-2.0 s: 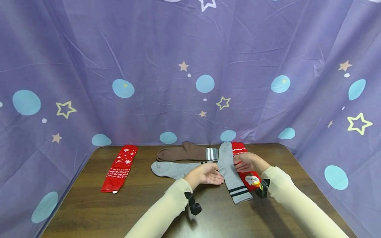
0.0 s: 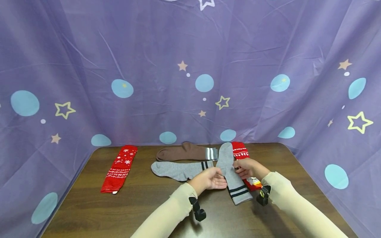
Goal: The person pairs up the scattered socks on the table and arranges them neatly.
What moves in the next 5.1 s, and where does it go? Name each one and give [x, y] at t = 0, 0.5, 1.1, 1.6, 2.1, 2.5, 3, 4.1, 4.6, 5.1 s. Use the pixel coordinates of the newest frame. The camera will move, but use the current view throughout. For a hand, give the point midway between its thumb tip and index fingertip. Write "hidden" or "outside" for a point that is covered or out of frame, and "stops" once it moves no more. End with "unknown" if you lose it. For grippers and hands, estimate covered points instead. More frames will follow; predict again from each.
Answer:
gray sock with black stripes: [229, 172] [229, 172] [229, 173] [229, 174] [229, 175] [228, 176] [228, 177] [224, 178] [223, 176] [222, 175]
left hand: [219, 176] [220, 175] [221, 172] [220, 169] [220, 166] [220, 167] [219, 167] [220, 159] [218, 157] [214, 155]
right hand: [231, 168] [230, 170] [229, 173] [228, 172] [228, 174] [225, 173] [225, 175] [224, 178] [224, 178] [225, 182]

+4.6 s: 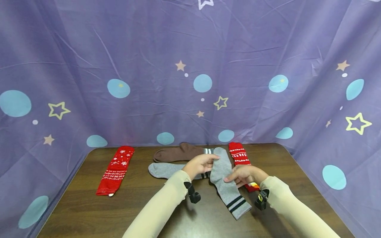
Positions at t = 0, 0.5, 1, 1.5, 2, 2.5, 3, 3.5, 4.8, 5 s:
gray sock with black stripes: [221, 178] [220, 177] [218, 174] [215, 170] [211, 166] [209, 165] [206, 163] [203, 163] [202, 159] [201, 159]
left hand: [216, 158] [212, 156] [207, 151] [200, 151] [193, 149] [189, 147] [183, 147] [179, 147] [175, 145] [175, 146]
right hand: [222, 180] [223, 184] [220, 183] [221, 181] [222, 179] [221, 175] [219, 170] [220, 168] [222, 157] [222, 156]

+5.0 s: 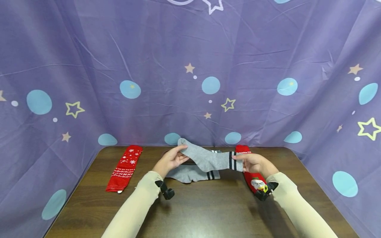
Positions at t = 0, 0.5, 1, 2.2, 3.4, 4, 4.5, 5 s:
gray sock with black stripes: [208, 160] [206, 160] [205, 159] [203, 160] [202, 160] [198, 162] [196, 164] [192, 167]
left hand: [182, 147] [179, 146] [176, 145] [171, 146] [167, 148] [163, 147] stops
right hand: [228, 158] [230, 157] [229, 156] [229, 155] [229, 156] [227, 156] [222, 156] [217, 157]

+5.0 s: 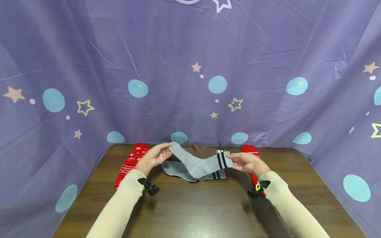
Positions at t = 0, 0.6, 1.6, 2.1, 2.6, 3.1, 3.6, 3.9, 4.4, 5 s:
left hand: [167, 144] [167, 145] [169, 148] [169, 148] [167, 149] [168, 151] [168, 153] [167, 155] stops
right hand: [223, 156] [220, 157] [215, 159] [213, 158] [212, 159] [213, 159] [214, 162] [214, 164] stops

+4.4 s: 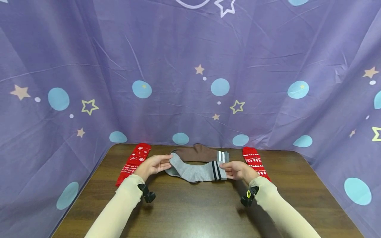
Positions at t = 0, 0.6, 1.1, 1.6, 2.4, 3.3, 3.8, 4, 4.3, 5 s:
left hand: [167, 157] [166, 157] [167, 157] [168, 161] [166, 163] [161, 164] stops

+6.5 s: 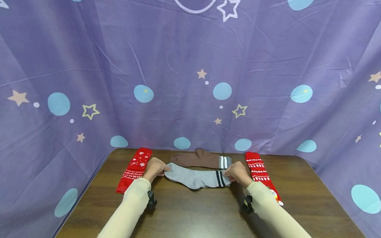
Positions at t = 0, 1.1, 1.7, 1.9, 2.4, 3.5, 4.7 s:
left hand: [163, 170] [165, 171] [169, 170] [169, 170] [169, 169] [193, 154] [236, 166]
right hand: [221, 175] [226, 177] [230, 175] [230, 175] [228, 174] [248, 157] [262, 163]

